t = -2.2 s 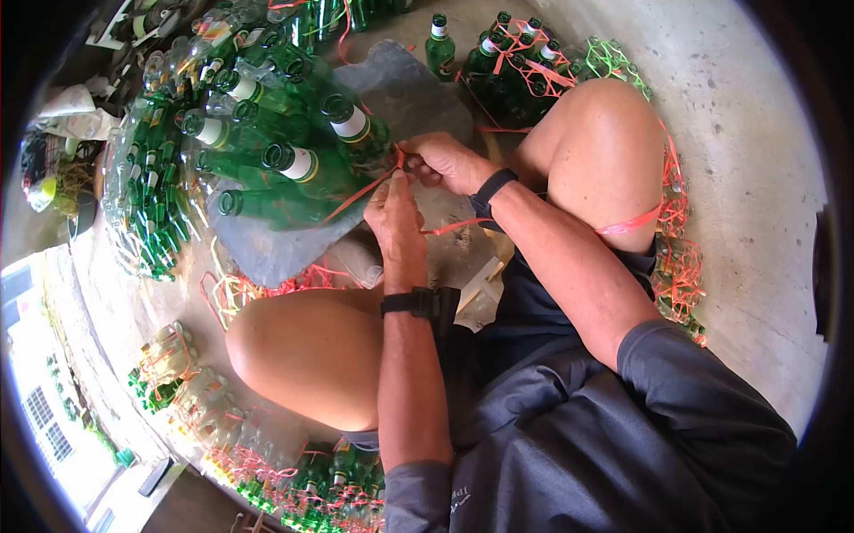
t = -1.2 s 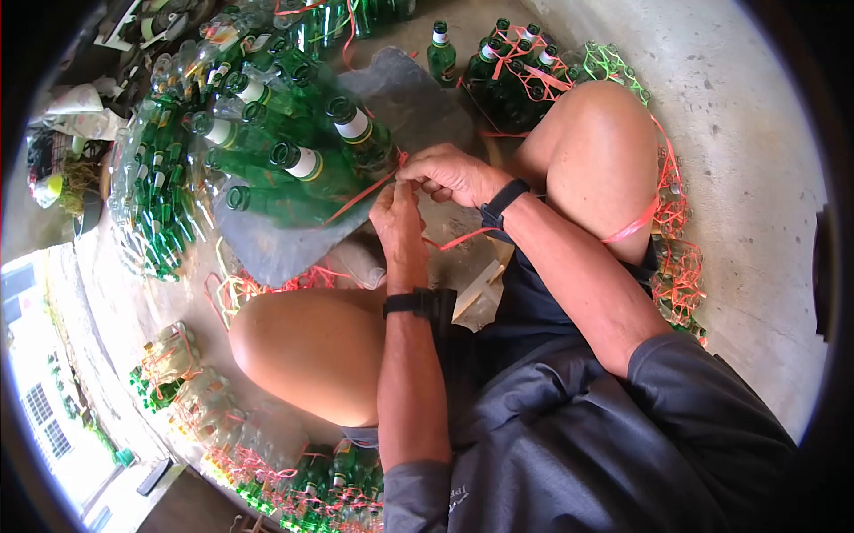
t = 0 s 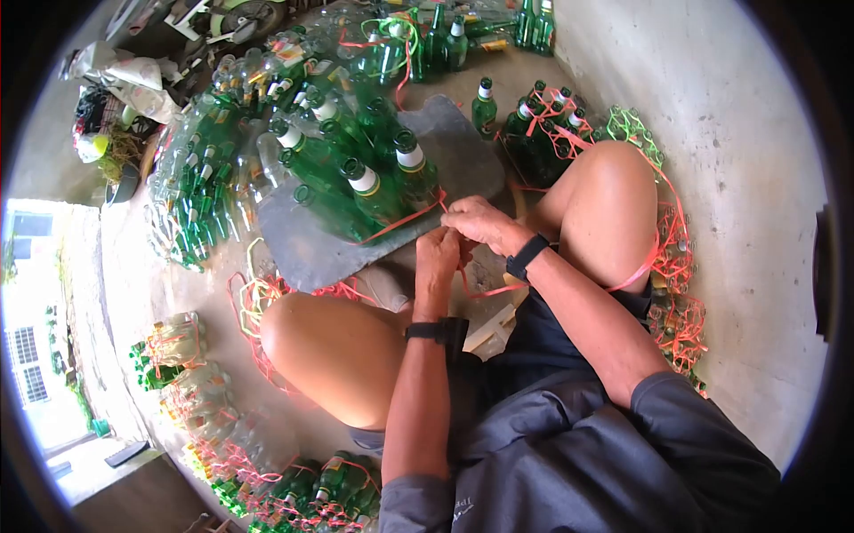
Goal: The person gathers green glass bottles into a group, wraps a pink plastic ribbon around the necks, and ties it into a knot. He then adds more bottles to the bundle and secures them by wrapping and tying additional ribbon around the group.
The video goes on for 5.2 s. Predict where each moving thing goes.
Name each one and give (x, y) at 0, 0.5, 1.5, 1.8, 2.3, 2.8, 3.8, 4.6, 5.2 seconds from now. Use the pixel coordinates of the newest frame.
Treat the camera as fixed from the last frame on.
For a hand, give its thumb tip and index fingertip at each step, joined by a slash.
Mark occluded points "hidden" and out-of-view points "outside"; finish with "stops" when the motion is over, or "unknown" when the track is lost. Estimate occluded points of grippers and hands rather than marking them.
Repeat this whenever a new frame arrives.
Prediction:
left hand: (453, 227)/(467, 239) (430, 230)/(429, 223) (229, 159)/(242, 166) (270, 131)/(276, 134) (363, 181)/(345, 156) (376, 179)/(360, 165) (382, 177)/(367, 171) stops
right hand: (443, 217)/(449, 231) (465, 226)/(467, 225) (422, 73)/(427, 69) (331, 58)/(332, 50) (327, 102)/(314, 88) (325, 111)/(321, 97) stops

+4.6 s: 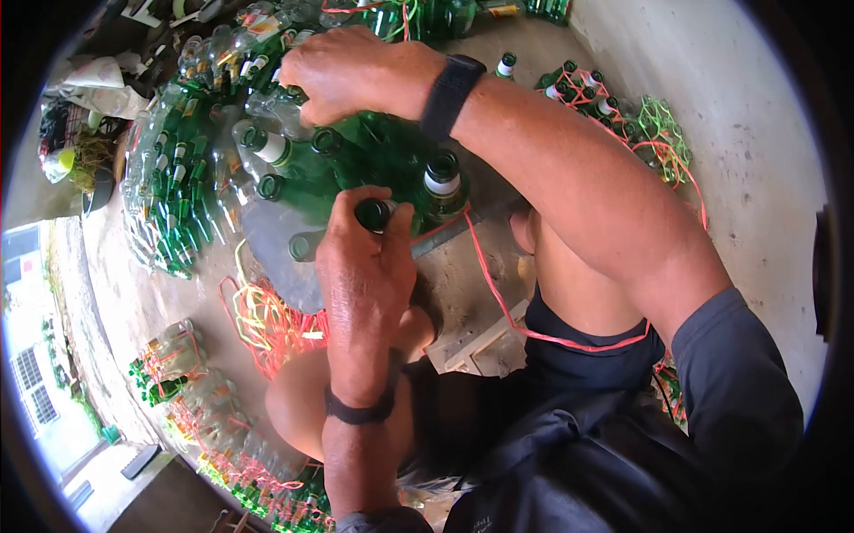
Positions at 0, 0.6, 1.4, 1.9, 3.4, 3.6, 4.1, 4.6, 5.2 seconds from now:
left hand: (405, 212)/(384, 200) (404, 208)/(383, 199) (416, 230)/(391, 218) (419, 234)/(391, 219) (418, 236)/(394, 217) (417, 234)/(395, 215) (421, 233)/(391, 220) stops
right hand: (316, 108)/(309, 87) (317, 109)/(310, 89) (316, 105)/(315, 85) (310, 106)/(316, 85) (316, 94)/(314, 80) (309, 101)/(314, 75) (311, 98)/(315, 74) stops

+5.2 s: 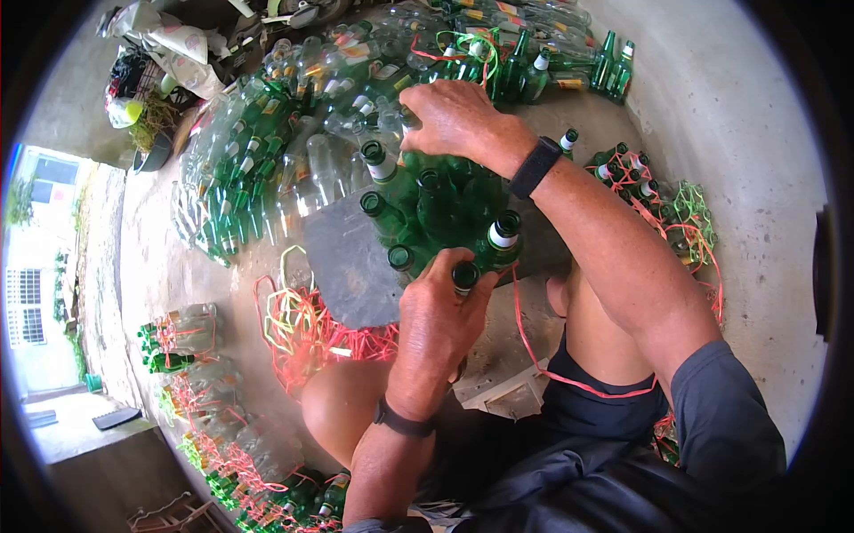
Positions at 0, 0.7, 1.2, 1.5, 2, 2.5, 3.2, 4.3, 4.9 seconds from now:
bundle of green glass bottles: (440, 209) (440, 212) (443, 222) (444, 224) (442, 230) (443, 232) (441, 229) (444, 204) (444, 204)
left hand: (490, 277)/(467, 258) (482, 288)/(459, 251) (474, 292)/(447, 254) (473, 295)/(446, 256) (471, 290)/(444, 258) (470, 290)/(447, 261) (470, 290)/(446, 257) (483, 289)/(453, 252) (457, 262)/(440, 241)
right hand: (410, 136)/(419, 110) (405, 142)/(418, 117) (437, 193)/(442, 175) (440, 199)/(445, 181) (441, 206)/(443, 187) (441, 216)/(446, 194) (452, 224)/(457, 201) (453, 213)/(453, 181) (561, 83)/(564, 78)

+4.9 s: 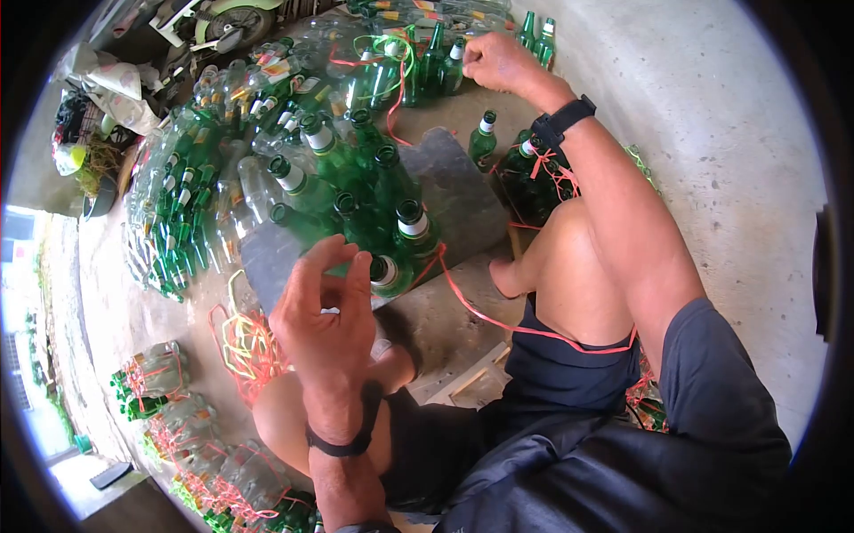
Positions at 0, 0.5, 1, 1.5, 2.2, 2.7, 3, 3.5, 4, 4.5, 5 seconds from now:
green Tsingtao beer bottle: (483, 143) (483, 143) (467, 135) (467, 136) (412, 19) (353, 14) (312, 57) (309, 116) (322, 148) (328, 166) (336, 179)
left hand: (361, 257)/(341, 240) (339, 240)/(329, 228) (352, 245)/(336, 228) (339, 245)/(324, 227) (335, 234)/(321, 217) (347, 236)/(326, 208) (346, 230)/(329, 194) (348, 234)/(338, 196) (346, 235)/(337, 200) (350, 221)/(340, 196) (355, 224)/(340, 199)
right hand: (465, 66)/(469, 61) (498, 123)/(486, 108) (495, 128)/(485, 117) (489, 122)/(490, 117) outside outside outside (286, 37)/(346, 27) (286, 84)/(323, 74) (285, 114)/(310, 96) (293, 141)/(315, 120)

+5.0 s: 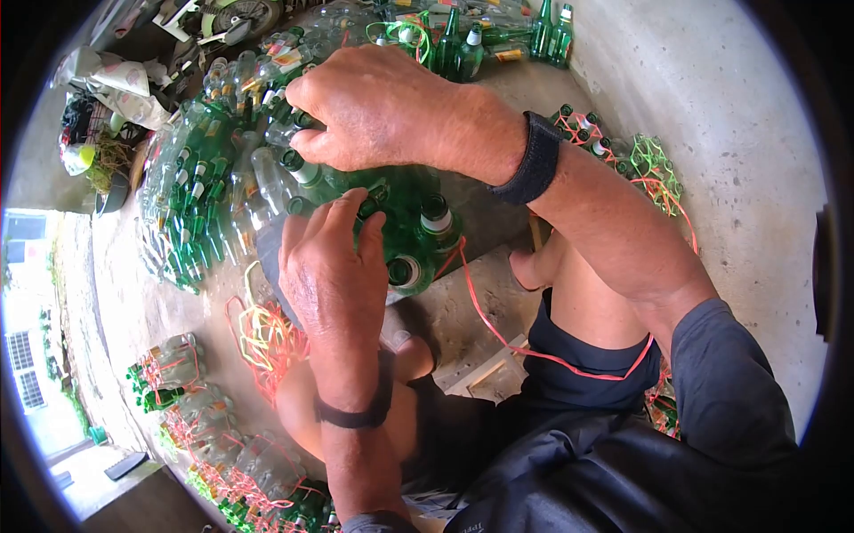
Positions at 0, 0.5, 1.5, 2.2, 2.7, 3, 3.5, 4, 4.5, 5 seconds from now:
right hand: (306, 135)/(329, 112) (325, 142)/(335, 124) (342, 168)/(356, 145) (336, 155)/(351, 144) (332, 159)/(353, 148) (330, 161)/(346, 146) (322, 150)/(348, 135) (402, 182)/(416, 161) (545, 339)/(543, 319) (559, 346)/(551, 331)

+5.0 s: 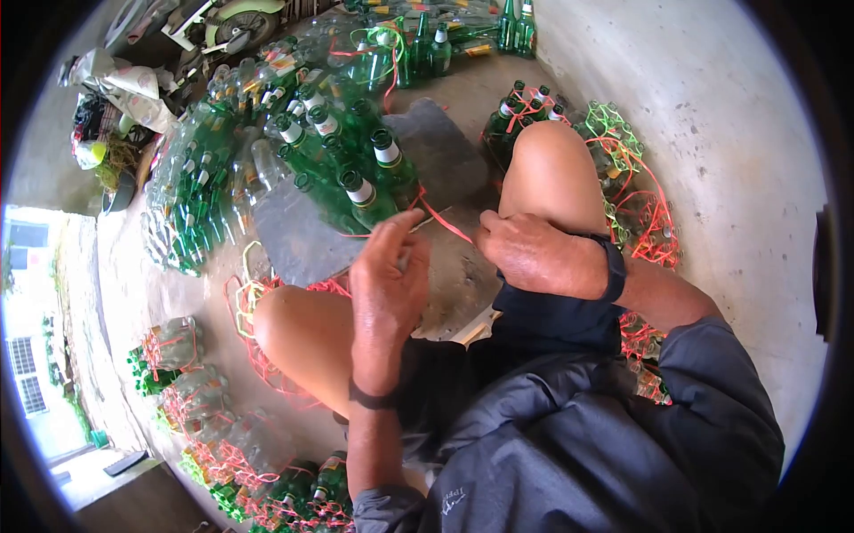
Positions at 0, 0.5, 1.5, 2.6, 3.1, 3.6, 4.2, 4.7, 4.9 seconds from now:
left hand: (421, 245)/(416, 217) (443, 260)/(436, 234) (457, 251)/(456, 239) (454, 259)/(457, 244) (457, 261)/(459, 258) (456, 268)/(459, 262) (454, 269)/(458, 266) stops
right hand: (507, 258)/(496, 243) (482, 221)/(488, 220) (481, 260)/(482, 254) (474, 277)/(480, 268) (482, 277)/(486, 269) (434, 182)/(433, 176) (429, 187)/(426, 176) (430, 180)/(426, 174) (431, 178)/(427, 173)

